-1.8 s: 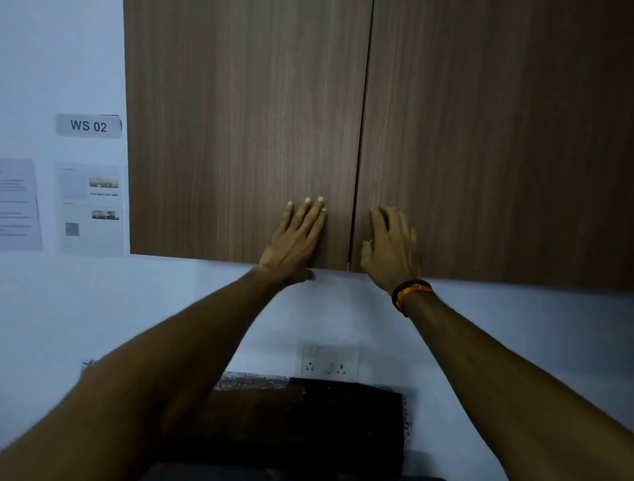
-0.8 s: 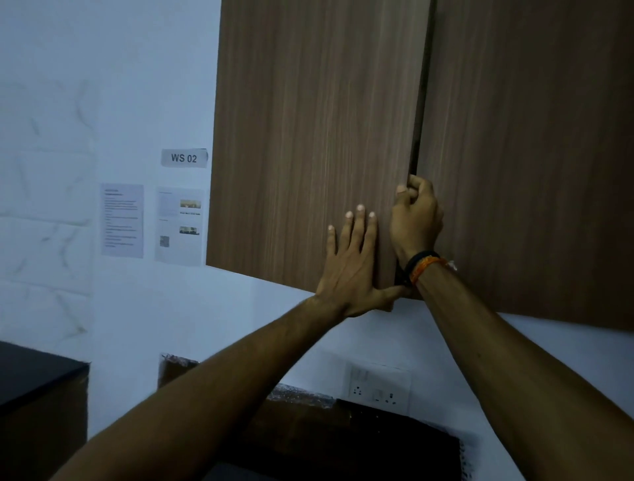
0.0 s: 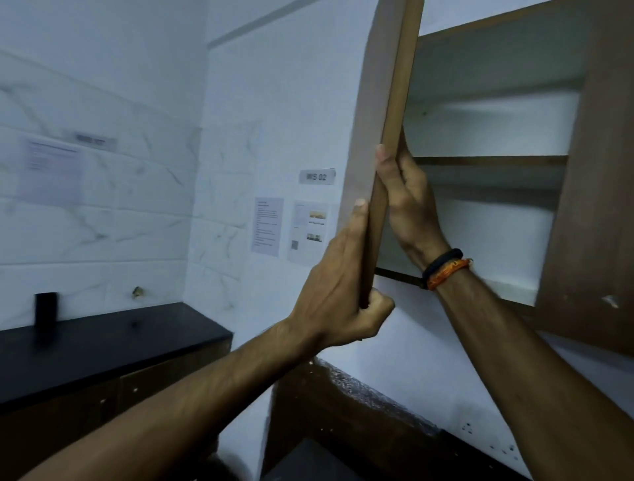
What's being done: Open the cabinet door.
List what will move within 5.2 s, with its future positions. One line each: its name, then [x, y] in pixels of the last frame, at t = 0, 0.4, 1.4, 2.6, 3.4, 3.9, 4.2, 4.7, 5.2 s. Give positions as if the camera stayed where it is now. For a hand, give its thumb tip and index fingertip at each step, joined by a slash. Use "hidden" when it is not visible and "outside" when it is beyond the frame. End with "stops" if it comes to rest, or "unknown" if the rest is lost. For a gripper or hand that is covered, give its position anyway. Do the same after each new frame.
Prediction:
wooden cabinet door: [376, 139] [305, 131] [270, 155] stops
wooden cabinet door: [594, 178] hidden hidden outside outside outside outside hidden hidden
left hand: [375, 291]/[363, 204] [237, 237]/[208, 181] [227, 257]/[236, 203] [555, 298]/[545, 277] outside outside unknown
right hand: [380, 151]/[380, 130] [245, 164]/[266, 126] [260, 214]/[265, 180] [578, 259]/[592, 212] [631, 227]/outside outside unknown

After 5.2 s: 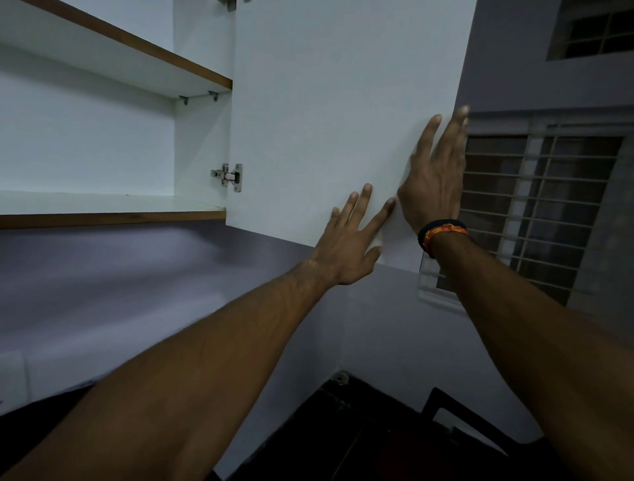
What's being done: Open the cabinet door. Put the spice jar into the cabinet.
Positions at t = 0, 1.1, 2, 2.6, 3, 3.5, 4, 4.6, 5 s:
left hand: [379, 248]/[387, 200] outside/[2, 367] outside outside outside outside outside outside outside
right hand: [431, 172]/[445, 115] [65, 358]/[45, 340] outside outside outside outside outside outside outside

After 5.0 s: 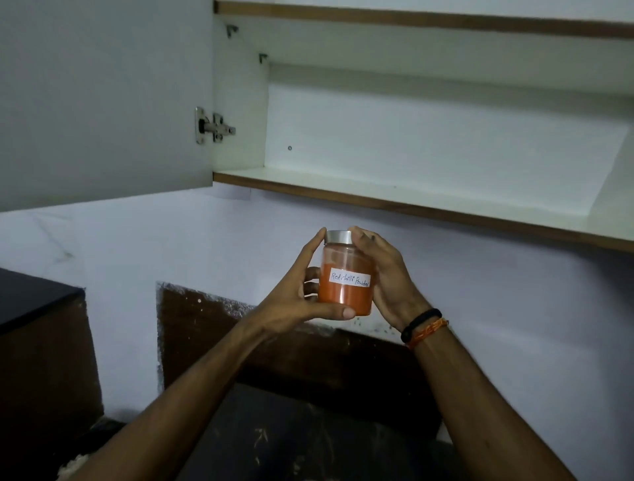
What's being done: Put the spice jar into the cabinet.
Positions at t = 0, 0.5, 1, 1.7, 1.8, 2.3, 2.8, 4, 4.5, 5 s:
steel-lidded jar of red chilli powder: [347, 274] [335, 165] [341, 142] [304, 153] [301, 154] [287, 151] stops
left hand: [350, 307]/[327, 233] [332, 193]/[315, 122] [310, 194]/[302, 180] [309, 192]/[304, 179] [309, 194]/[302, 180] [309, 192]/[303, 178] [306, 191]/[303, 180] [327, 465]/[335, 435] outside outside
right hand: [356, 234]/[345, 236] [334, 123]/[331, 129] [334, 109]/[336, 118] [291, 126]/[300, 135] [289, 128]/[299, 136] [277, 130]/[289, 133] [295, 123]/[310, 122] [350, 434]/[347, 435] outside outside

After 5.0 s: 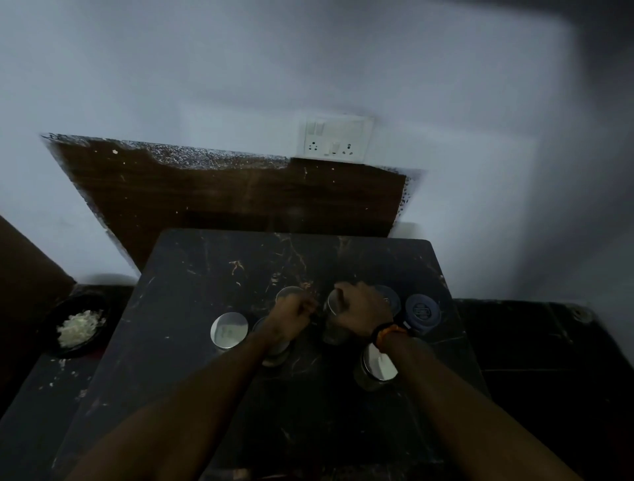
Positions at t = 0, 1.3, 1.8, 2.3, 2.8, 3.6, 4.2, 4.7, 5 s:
steel-lidded jar of cloves: [338, 315] [334, 218] [336, 72] outside outside outside outside outside outside
left hand: [308, 312]/[318, 308] [334, 246]/[319, 213] [329, 110]/[307, 64] outside outside outside outside outside outside
right hand: [330, 315]/[338, 285] [345, 187]/[341, 180] [350, 8]/[338, 14] outside outside outside outside outside outside

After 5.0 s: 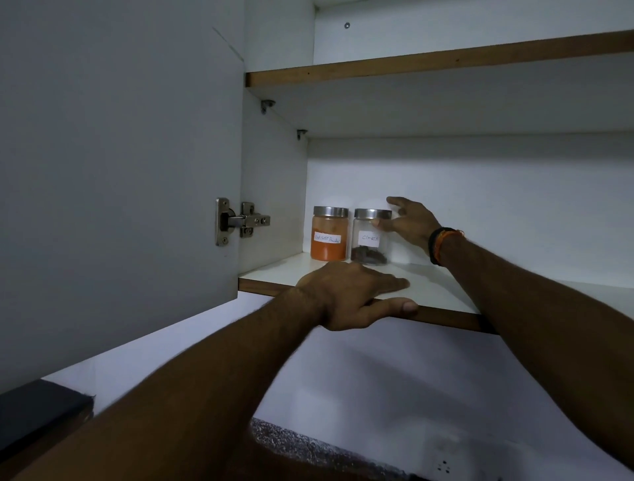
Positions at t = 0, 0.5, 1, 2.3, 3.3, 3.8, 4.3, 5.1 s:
left hand: [404, 298]/[402, 283] [409, 298]/[401, 283] [495, 463]/[478, 387] outside unknown
right hand: [374, 222]/[389, 201] [427, 253]/[431, 241] outside unknown

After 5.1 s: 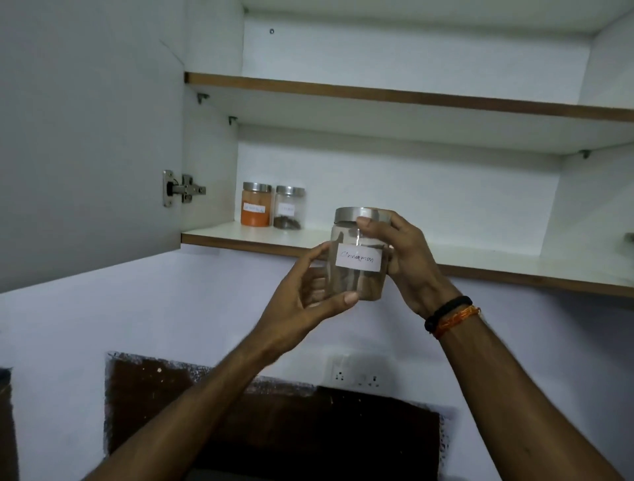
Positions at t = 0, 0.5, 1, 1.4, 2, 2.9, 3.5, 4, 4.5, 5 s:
steel-lidded jar of cinnamon: [359, 254] [359, 193] [337, 212] [324, 212] [320, 211] [320, 211] [320, 211] hidden hidden hidden
left hand: [354, 296]/[335, 243] [319, 256]/[319, 239] [319, 255]/[325, 239] [318, 254]/[323, 238] [317, 254]/[321, 237] [320, 253]/[320, 236] [375, 391]/[385, 352] outside outside outside
right hand: [359, 222]/[357, 217] [358, 165]/[357, 165] [330, 192]/[336, 191] [321, 198]/[325, 193] [319, 199]/[327, 192] [346, 208]/[354, 210] [408, 332]/[403, 330] outside outside outside

